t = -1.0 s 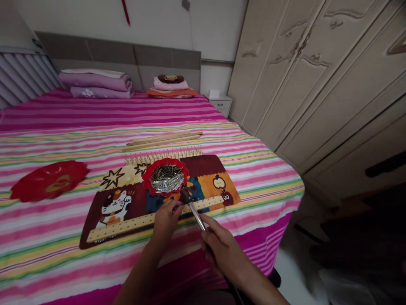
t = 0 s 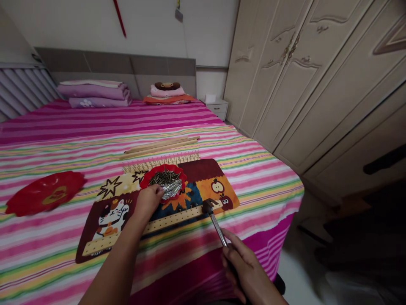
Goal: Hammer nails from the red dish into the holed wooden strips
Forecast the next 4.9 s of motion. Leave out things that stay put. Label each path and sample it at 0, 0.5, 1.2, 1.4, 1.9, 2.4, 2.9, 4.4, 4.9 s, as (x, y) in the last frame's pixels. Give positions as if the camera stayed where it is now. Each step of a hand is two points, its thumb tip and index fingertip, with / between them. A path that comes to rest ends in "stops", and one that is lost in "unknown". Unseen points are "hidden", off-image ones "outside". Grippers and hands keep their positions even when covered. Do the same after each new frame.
steel-handled hammer: (221, 235) (218, 239) (217, 239) (216, 239) (209, 239) (191, 235) (219, 234) (219, 239) (218, 241)
metal nail: (161, 189) (164, 198) (169, 213) (172, 211) (176, 213) (173, 215) hidden hidden hidden
left hand: (161, 191)/(162, 194) (157, 221)/(158, 225) (168, 217)/(169, 218) (169, 215)/(170, 216) (174, 214)/(176, 215) (173, 215)/(174, 219) (164, 197)/(167, 196) (170, 213)/(168, 211) (170, 214)/(170, 214)
right hand: (222, 243)/(218, 228) (219, 250)/(215, 230) (218, 251)/(213, 231) (218, 252)/(213, 232) (211, 250)/(205, 230) (194, 243)/(185, 227) (220, 241)/(217, 225) (218, 250)/(217, 230) (217, 253)/(213, 232)

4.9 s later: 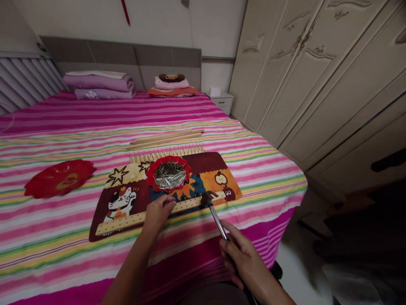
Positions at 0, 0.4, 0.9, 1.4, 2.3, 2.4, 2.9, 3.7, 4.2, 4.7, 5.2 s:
steel-handled hammer: (220, 227) (201, 223) (196, 221) (224, 221) (219, 225) (217, 226) (216, 230) (185, 222) (212, 217) (214, 220) (210, 229)
left hand: (175, 201)/(175, 202) (175, 203)/(175, 205) (174, 204)/(175, 206) (169, 183)/(170, 183) (165, 202)/(161, 201) (167, 203)/(163, 204) (169, 202)/(167, 202) (169, 205)/(171, 207) (161, 188)/(163, 188) (166, 181)/(166, 184) (158, 189)/(157, 188)
right hand: (220, 236)/(216, 219) (203, 230)/(196, 213) (198, 230)/(192, 214) (225, 230)/(222, 215) (220, 236)/(217, 218) (219, 236)/(216, 219) (218, 240)/(214, 221) (185, 227)/(181, 212) (213, 228)/(212, 213) (216, 230)/(214, 215) (211, 239)/(209, 220)

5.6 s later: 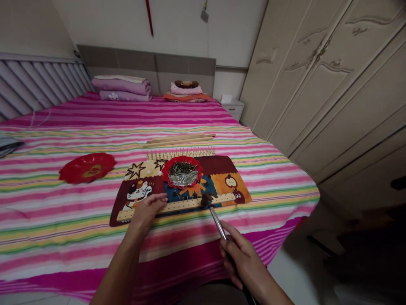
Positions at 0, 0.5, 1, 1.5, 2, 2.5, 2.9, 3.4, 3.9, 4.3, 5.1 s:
steel-handled hammer: (219, 228) (221, 229) (219, 228) (195, 218) (212, 217) (216, 221) (218, 224) (216, 226) (215, 225) (214, 227) (200, 223)
metal nail: (166, 198) (173, 199) (178, 200) (177, 201) hidden hidden hidden hidden hidden hidden hidden
metal nail: hidden hidden hidden hidden hidden hidden hidden (168, 195) (163, 192) (171, 199) (173, 201)
left hand: (168, 199)/(166, 196) (176, 199)/(174, 198) (178, 200)/(178, 201) (177, 201)/(177, 204) (172, 197)/(174, 195) (178, 191)/(174, 197) (176, 192)/(174, 196) (166, 194)/(166, 196) (166, 192)/(163, 193) (175, 199)/(171, 199) (173, 202)/(173, 203)
right hand: (220, 237)/(217, 220) (222, 236)/(218, 220) (220, 236)/(216, 220) (196, 222)/(189, 208) (211, 219)/(209, 207) (215, 227)/(213, 212) (217, 231)/(215, 215) (215, 233)/(213, 217) (215, 233)/(212, 217) (213, 235)/(210, 219) (203, 229)/(197, 215)

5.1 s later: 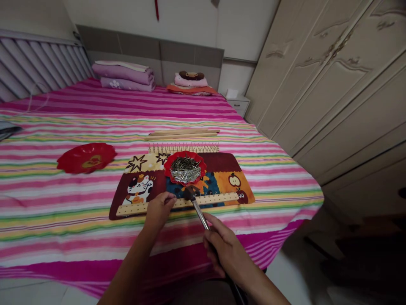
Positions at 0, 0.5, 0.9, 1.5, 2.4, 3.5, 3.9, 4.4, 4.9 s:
steel-handled hammer: (204, 222) (192, 219) (205, 228) (204, 232) (237, 247) (236, 247) (236, 248) (236, 248) (223, 219)
holed wooden strip: (180, 202) (180, 202) (176, 202) (196, 197) (200, 197) stops
metal nail: hidden hidden hidden hidden hidden (178, 192) (185, 191) (190, 191) (191, 193)
left hand: (175, 198)/(175, 200) (175, 199)/(175, 201) (166, 208)/(165, 198) (184, 201)/(186, 198) (188, 177)/(189, 175) (180, 194)/(178, 189) (187, 193)/(185, 191) (190, 190)/(190, 193) (190, 194)/(192, 197)
right hand: (206, 229)/(200, 213) (194, 223)/(187, 206) (209, 239)/(199, 220) (209, 246)/(198, 225) (241, 254)/(231, 243) (240, 254)/(233, 243) (241, 255)/(233, 243) (241, 254)/(233, 242) (228, 227)/(221, 212)

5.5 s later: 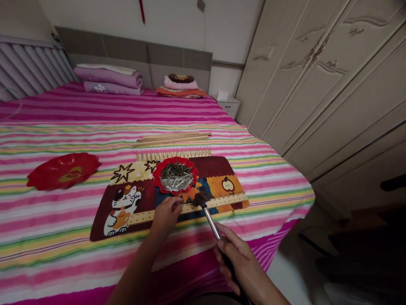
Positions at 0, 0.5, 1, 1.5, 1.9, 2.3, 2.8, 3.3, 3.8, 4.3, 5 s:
steel-handled hammer: (215, 230) (224, 234) (221, 238) (221, 242) (221, 244) (221, 242) (218, 241) (196, 223) (215, 235) (223, 234) (218, 241)
metal nail: hidden hidden (170, 180) (166, 191) (173, 202) (176, 200) (177, 201) (178, 203) hidden hidden hidden
left hand: (180, 204)/(183, 201) (172, 183)/(172, 186) (169, 180)/(171, 182) (165, 193)/(166, 189) (176, 203)/(174, 200) (178, 200)/(176, 199) (178, 201)/(177, 199) (178, 204)/(177, 208) (170, 193)/(172, 191) (174, 185)/(174, 188) (165, 198)/(163, 195)
right hand: (217, 236)/(212, 221) (226, 245)/(222, 229) (223, 250)/(221, 233) (225, 253)/(220, 236) (224, 255)/(221, 235) (224, 253)/(221, 235) (220, 252)/(216, 233) (196, 228)/(189, 212) (218, 247)/(213, 229) (225, 244)/(220, 228) (219, 253)/(216, 233)

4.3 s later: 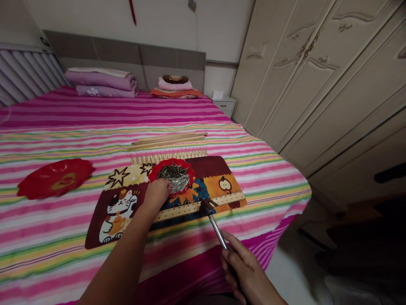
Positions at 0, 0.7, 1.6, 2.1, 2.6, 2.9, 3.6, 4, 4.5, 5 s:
steel-handled hammer: (220, 236) (216, 243) (216, 246) (209, 241) (189, 231) (211, 237) (220, 238) (219, 239) (217, 244) (215, 243)
metal nail: hidden (160, 202) (166, 206) (170, 207) (169, 207) hidden hidden hidden hidden hidden
metal nail: hidden hidden hidden hidden hidden hidden (169, 183) (162, 197) (160, 209) (160, 208)
left hand: (170, 187)/(171, 191) (161, 202)/(159, 198) (167, 206)/(168, 206) (169, 207)/(170, 209) (168, 209)/(171, 211) (165, 202)/(168, 199) (168, 185)/(169, 187) (160, 198)/(162, 194) (162, 209)/(160, 209) (163, 207)/(160, 207)
right hand: (222, 246)/(217, 229) (217, 254)/(214, 235) (217, 258)/(213, 236) (212, 252)/(206, 233) (191, 235)/(182, 220) (212, 244)/(207, 227) (221, 248)/(217, 231) (220, 252)/(217, 233) (217, 254)/(214, 234) (214, 255)/(212, 234)

